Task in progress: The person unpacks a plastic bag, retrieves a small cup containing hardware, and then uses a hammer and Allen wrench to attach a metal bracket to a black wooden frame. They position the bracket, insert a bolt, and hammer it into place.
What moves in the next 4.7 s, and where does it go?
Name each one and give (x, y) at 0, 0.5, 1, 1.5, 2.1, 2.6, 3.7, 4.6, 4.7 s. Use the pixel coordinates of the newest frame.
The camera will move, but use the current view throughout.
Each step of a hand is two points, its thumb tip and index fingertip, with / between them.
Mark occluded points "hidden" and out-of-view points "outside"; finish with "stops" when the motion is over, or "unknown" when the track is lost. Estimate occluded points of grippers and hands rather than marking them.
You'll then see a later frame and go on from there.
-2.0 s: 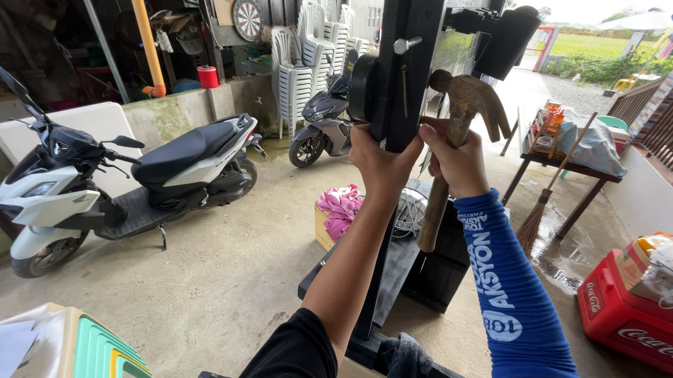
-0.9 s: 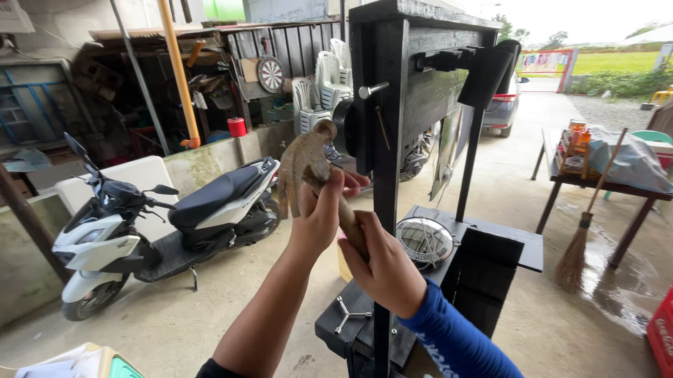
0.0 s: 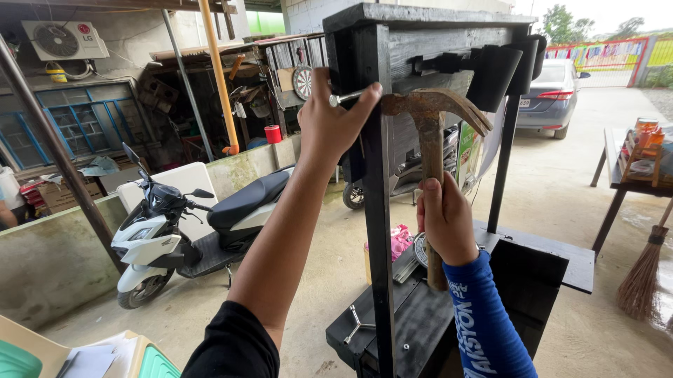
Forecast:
rusty claw hammer with wooden handle: (432, 160) (430, 134) (441, 132) (432, 119) (433, 126) (455, 136) (425, 130) (472, 174) (456, 200)
left hand: (377, 95)/(336, 78) (369, 107)/(327, 76) (378, 107)/(324, 78) (378, 107)/(323, 76) (382, 106)/(328, 73) (384, 106)/(334, 73) (387, 107)/(335, 75) (411, 110)/(360, 84) (416, 108)/(365, 84)
right hand: (430, 181)/(421, 193) (427, 153)/(420, 166) (436, 155)/(427, 170) (430, 144)/(422, 160) (429, 153)/(419, 167) (453, 158)/(437, 168) (375, 154)/(389, 143) (443, 183)/(442, 200) (418, 212)/(444, 172)

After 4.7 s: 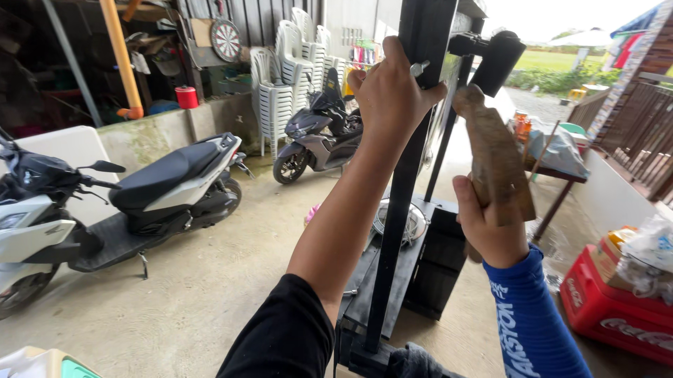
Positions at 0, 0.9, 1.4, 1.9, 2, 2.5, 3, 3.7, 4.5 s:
rusty claw hammer with wooden handle: (494, 173) (472, 115) (479, 143) (482, 127) (482, 126) (500, 137) (491, 157) (541, 156) (493, 108)
left hand: (443, 87)/(399, 57) (431, 66)/(412, 49) (437, 65)/(416, 44) (459, 80)/(415, 44) (448, 75)/(417, 44) (464, 85)/(416, 44) (436, 74)/(412, 40) (455, 100)/(412, 70) (465, 92)/(425, 63)
right hand: (460, 183)/(479, 149) (464, 143)/(476, 114) (472, 144)/(450, 115) (463, 134)/(468, 88) (474, 135)/(482, 91) (462, 131)/(467, 93) (465, 148)/(489, 137) (521, 166)/(525, 179) (482, 137)/(502, 101)

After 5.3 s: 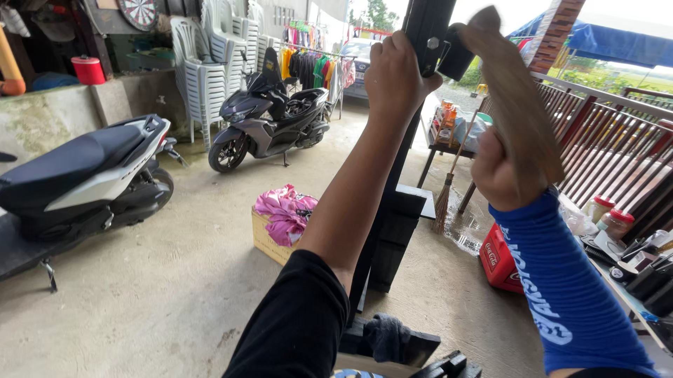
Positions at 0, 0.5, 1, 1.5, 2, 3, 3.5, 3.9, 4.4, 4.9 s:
rusty claw hammer with wooden handle: (515, 121) (458, 87) (525, 128) (467, 88) (484, 138) (473, 200) (429, 183) (404, 178) (386, 175) (393, 145)
long silver hex bolt: (433, 43) (433, 43) (433, 43) (433, 43) (433, 43) (433, 43) (424, 57) (407, 53) (398, 53) (399, 54)
left hand: (441, 79)/(407, 47) (433, 67)/(406, 40) (439, 78)/(406, 46) (438, 78)/(405, 50) (440, 81)/(408, 53) (421, 77)/(406, 37) (399, 54)/(388, 52) (377, 49)/(365, 47) (365, 49)/(352, 51) (364, 49)/(350, 60)
right hand: (468, 105)/(481, 76) (451, 108)/(470, 97) (478, 100)/(491, 80) (458, 111)/(474, 106) (460, 120)/(472, 107) (466, 205)/(455, 213) (429, 189)/(420, 189) (405, 187)/(393, 179) (393, 177)/(374, 177) (400, 146)/(382, 149)

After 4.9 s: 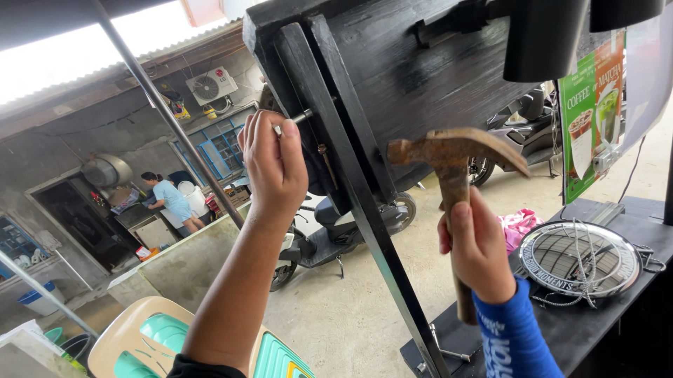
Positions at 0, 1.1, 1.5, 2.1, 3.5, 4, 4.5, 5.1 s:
rusty claw hammer with wooden handle: (456, 200) (447, 167) (446, 197) (424, 197) (407, 154) (444, 163) (430, 156) (400, 195)
long silver hex bolt: (293, 121) (267, 135) stops
left hand: (289, 121)/(289, 135) (352, 150)/(230, 94) (339, 145)/(272, 89) (350, 163)/(267, 95) (347, 148)/(260, 101) (342, 144)/(262, 102) (336, 146)/(270, 108) (338, 158)/(247, 105)
right hand: (459, 203)/(441, 207) (450, 163)/(432, 178) (446, 199)/(430, 204) (422, 197)/(411, 205) (405, 137)/(395, 166) (417, 167)/(422, 161) (416, 169)/(425, 169) (392, 192)/(390, 203)

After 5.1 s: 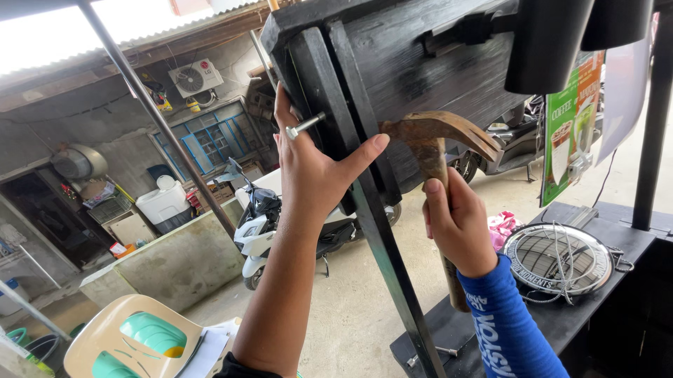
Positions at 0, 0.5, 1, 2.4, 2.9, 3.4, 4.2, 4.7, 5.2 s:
rusty claw hammer with wooden handle: (437, 187) (525, 268) (519, 330) (377, 204) (414, 176) (413, 173) (391, 188) (499, 356) (525, 319)
left hand: (380, 143)/(282, 81) (360, 214)/(277, 167) (380, 228)/(367, 180) (478, 234)/(501, 261) (467, 231)/(491, 257) (472, 234)/(495, 260) (472, 234)/(495, 258) (456, 241)/(475, 244) (393, 223)/(374, 211)
right hand: (430, 183)/(425, 196) (531, 263)/(507, 273) (497, 324)/(501, 321) (364, 230)/(390, 178) (389, 195)/(419, 175) (401, 205)/(421, 178) (378, 199)/(390, 161) (465, 328)/(478, 344) (508, 321)/(510, 320)

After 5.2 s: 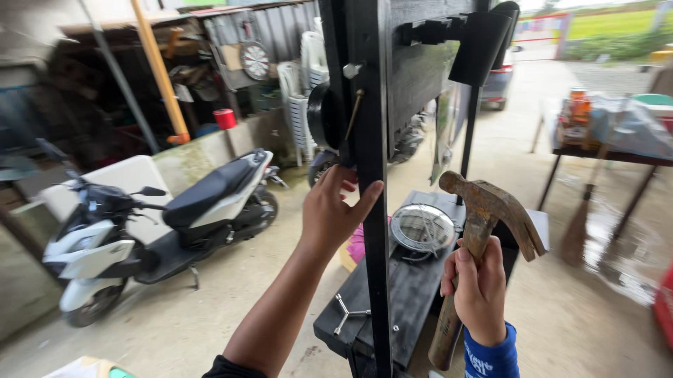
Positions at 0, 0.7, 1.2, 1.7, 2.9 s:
rusty claw hammer with wooden handle: (474, 244) (415, 197) (411, 193) (390, 154) (387, 158)
left hand: (380, 186)/(356, 179) (366, 150)/(323, 148) (371, 202)/(342, 193) (369, 196)/(344, 185) (388, 201)/(352, 187)
right hand: (464, 248)/(463, 248) (419, 202)/(401, 191) (408, 194)/(393, 193) (359, 171)/(358, 147) (353, 165)/(356, 157)

